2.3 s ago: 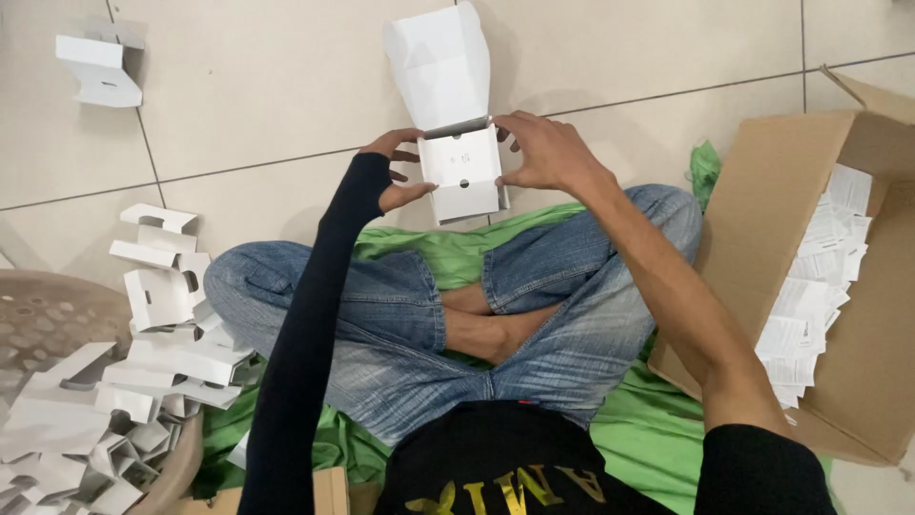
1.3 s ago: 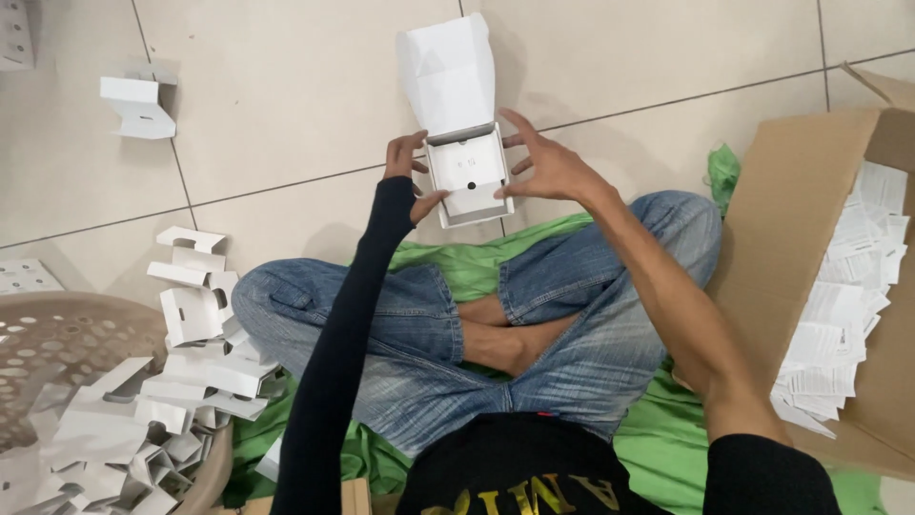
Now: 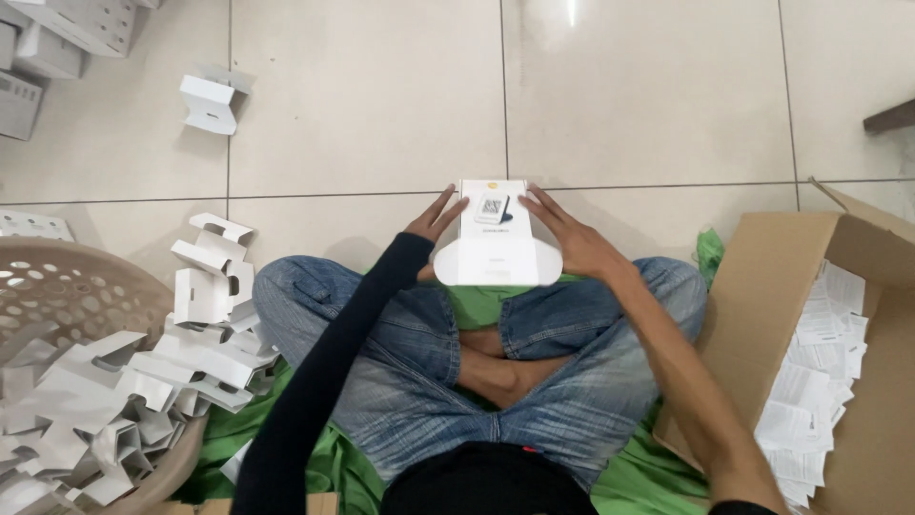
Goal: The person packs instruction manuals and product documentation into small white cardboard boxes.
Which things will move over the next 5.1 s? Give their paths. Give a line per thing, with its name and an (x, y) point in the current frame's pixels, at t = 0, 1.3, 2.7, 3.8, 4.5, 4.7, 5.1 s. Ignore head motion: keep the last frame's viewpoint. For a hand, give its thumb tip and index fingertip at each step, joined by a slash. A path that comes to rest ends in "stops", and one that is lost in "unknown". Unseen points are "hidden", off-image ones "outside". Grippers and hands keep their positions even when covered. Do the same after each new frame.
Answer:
small white product box: (495, 233) outside hidden hidden hidden hidden hidden
small white product box: hidden hidden outside (226, 140) (504, 238) (510, 255) (488, 270)
left hand: (458, 253)/(453, 189) (433, 201)/(438, 154) (175, 6)/outside (273, 182)/(231, 184) (489, 263)/(486, 203) (490, 280)/(497, 235) (480, 162)/(495, 125)
right hand: (532, 260)/(518, 196) (464, 169)/(460, 153) unknown

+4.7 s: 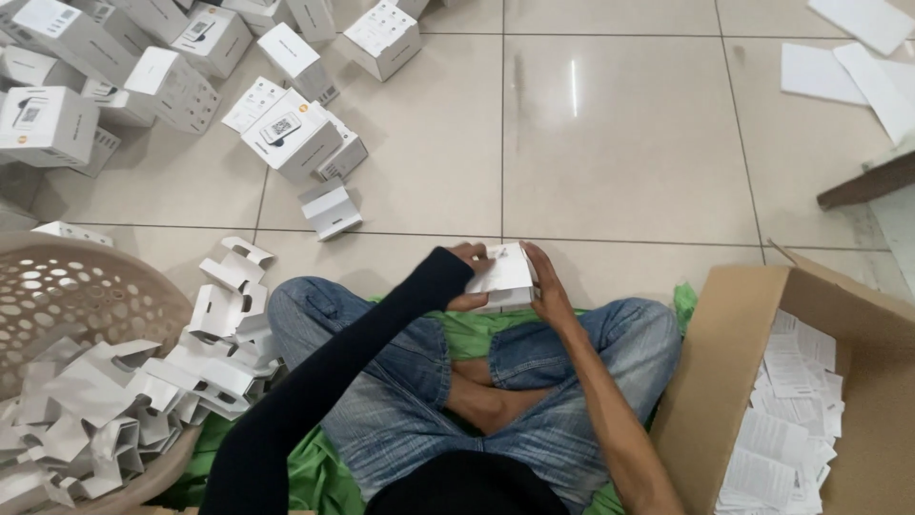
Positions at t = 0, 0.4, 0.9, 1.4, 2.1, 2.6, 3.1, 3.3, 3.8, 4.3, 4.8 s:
small white product box: (500, 275) (481, 282) (485, 289) (468, 279) stops
white leaflet with QR code: hidden hidden hidden hidden (770, 298) (699, 280) (662, 284) (661, 291) (656, 304) (651, 306) (641, 305)
left hand: (483, 300)/(489, 260) (472, 192)/(485, 160) (504, 279)/(515, 251) (743, 350)/(802, 341) (771, 313)/(776, 296) (700, 281)/(702, 267) (666, 285)/(666, 271) (663, 290)/(664, 277) (653, 293)/(655, 290) (650, 296)/(654, 294) (639, 295)/(642, 294)
right hand: (518, 292)/(524, 248) (517, 297)/(528, 266) (605, 349)/(604, 325) (821, 413)/(839, 399) (851, 339)/(868, 325) (877, 370)/(902, 362) (798, 318)/(797, 304) (794, 338)/(799, 324) (779, 371)/(793, 373) (769, 363)/(777, 353) (854, 346)/(852, 353)

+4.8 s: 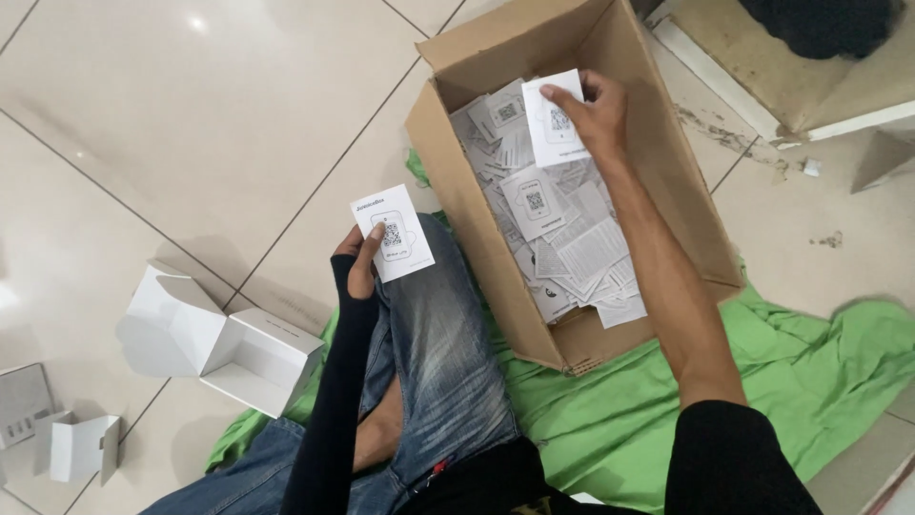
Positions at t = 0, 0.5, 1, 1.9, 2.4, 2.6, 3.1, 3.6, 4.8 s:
white leaflet with QR code: (392, 233) (410, 241) (408, 242) (454, 257) (407, 306) hidden hidden hidden hidden
white leaflet with round Jio logo: hidden hidden hidden (440, 229) (388, 286) (348, 334) (278, 370) (274, 410) (274, 410)
white leaflet with QR code: (556, 117) (548, 91) (548, 91) (548, 91) (548, 91) (548, 91) hidden hidden hidden
white cardboard insert with slot: hidden hidden hidden hidden hidden hidden hidden outside (285, 508)
left hand: (378, 232)/(386, 221) (397, 237)/(403, 227) (395, 238)/(400, 229) (440, 244)/(437, 225) (369, 296)/(365, 275) (332, 344)/(318, 330) (275, 380)/(227, 384) outside outside/(213, 510)
right hand: (542, 92)/(550, 95) (520, 224)/(508, 162) (607, 151)/(599, 131) (497, 170)/(492, 156) (392, 287)/(383, 246) (343, 360)/(329, 316) (237, 415)/(218, 397) outside (255, 469)/(218, 458)

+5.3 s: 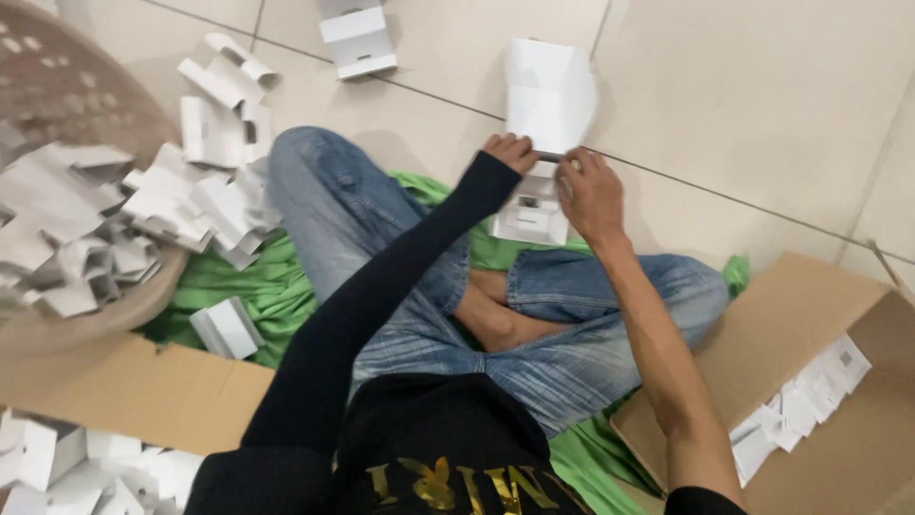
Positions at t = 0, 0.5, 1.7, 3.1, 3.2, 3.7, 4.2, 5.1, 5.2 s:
white cardboard insert with slot: (533, 205) (529, 184) stops
white cardboard insert with round hole: hidden hidden (198, 395) (518, 244) (540, 218) (540, 171) (541, 170) (549, 160) (552, 151)
left hand: (522, 170)/(526, 162) (329, 324)/(322, 300) (108, 437)/(66, 393) (481, 261)/(482, 181) (506, 230)/(512, 140) (517, 192)/(525, 113) (510, 188)/(525, 131) (510, 179)/(540, 113) (511, 169)/(542, 108)
right hand: (557, 183)/(556, 172) (305, 262)/(289, 258) (197, 383)/(179, 366) (555, 281)/(555, 213) (573, 249)/(575, 179) (569, 198)/(580, 132) (561, 201)/(567, 157) (572, 191)/(591, 134) (573, 187)/(591, 131)

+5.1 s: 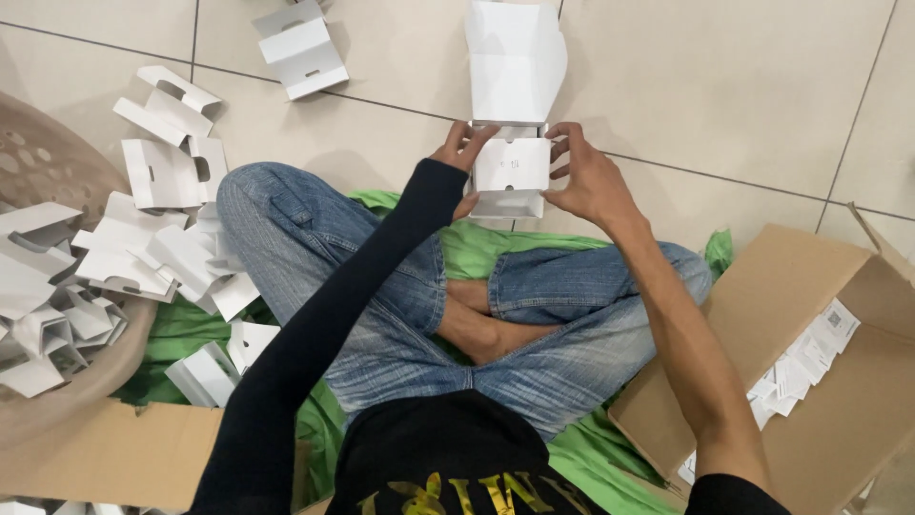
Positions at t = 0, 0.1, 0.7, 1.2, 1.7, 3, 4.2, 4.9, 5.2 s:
small white product box: (509, 172) (509, 172) (509, 172) (504, 172) (513, 157) (512, 166) (520, 180) outside outside
left hand: (473, 192)/(493, 120) (472, 181)/(495, 114) (477, 174)/(488, 111) (477, 85)/(430, 66) (482, 162)/(473, 106) (480, 216)/(471, 165) (491, 203)/(474, 122) (496, 144)/(518, 62) outside
right hand: (540, 197)/(552, 134) (541, 192)/(551, 130) (541, 184)/(550, 120) (546, 96)/(572, 75) (540, 161)/(543, 114) (529, 211)/(545, 169) (535, 219)/(563, 156) (512, 167)/(517, 131) (352, 51)/outside

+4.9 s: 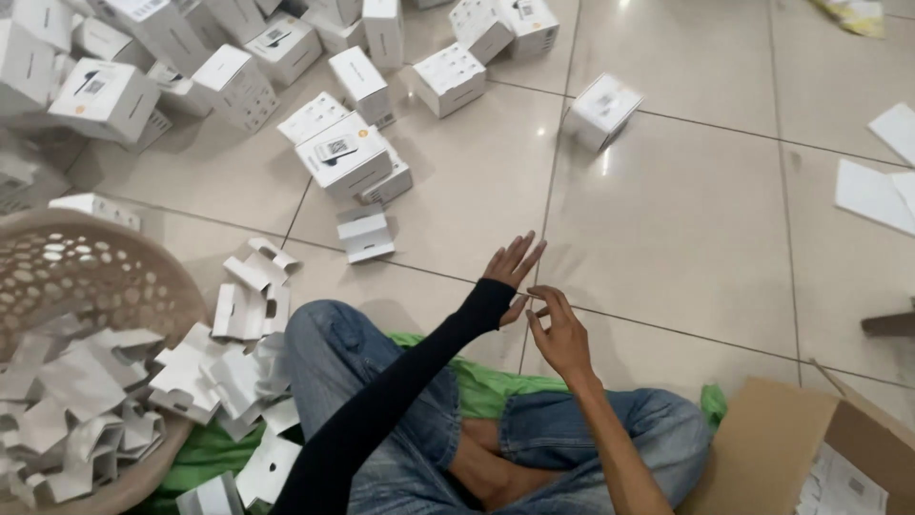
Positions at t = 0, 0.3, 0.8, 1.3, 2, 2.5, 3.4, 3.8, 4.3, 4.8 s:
small white product box: (602, 112) outside hidden hidden hidden hidden hidden hidden hidden hidden
small white product box: (345, 156) (345, 156) (335, 145) (493, 285) (538, 361) (583, 187) (569, 245) (536, 333) (523, 329) (540, 356)
folded white cardboard insert: (366, 233) (366, 233) (366, 233) (397, 274) (425, 294) stops
left hand: (516, 299)/(532, 244) (381, 195)/(339, 161) (327, 158)/(324, 162) (456, 285)/(452, 276) (522, 371)/(527, 361) (582, 268)/(591, 224) (543, 292)/(557, 250) (545, 305)/(562, 267) (527, 338)/(557, 301) (578, 363)/(590, 314)
right hand: (529, 314)/(532, 288) (421, 231)/(424, 200) (336, 164)/(371, 134) (529, 301)/(534, 284) (584, 355)/(596, 331) (585, 349)/(588, 327) (569, 358)/(566, 339) (567, 361)/(576, 335) (551, 396)/(556, 367) outside

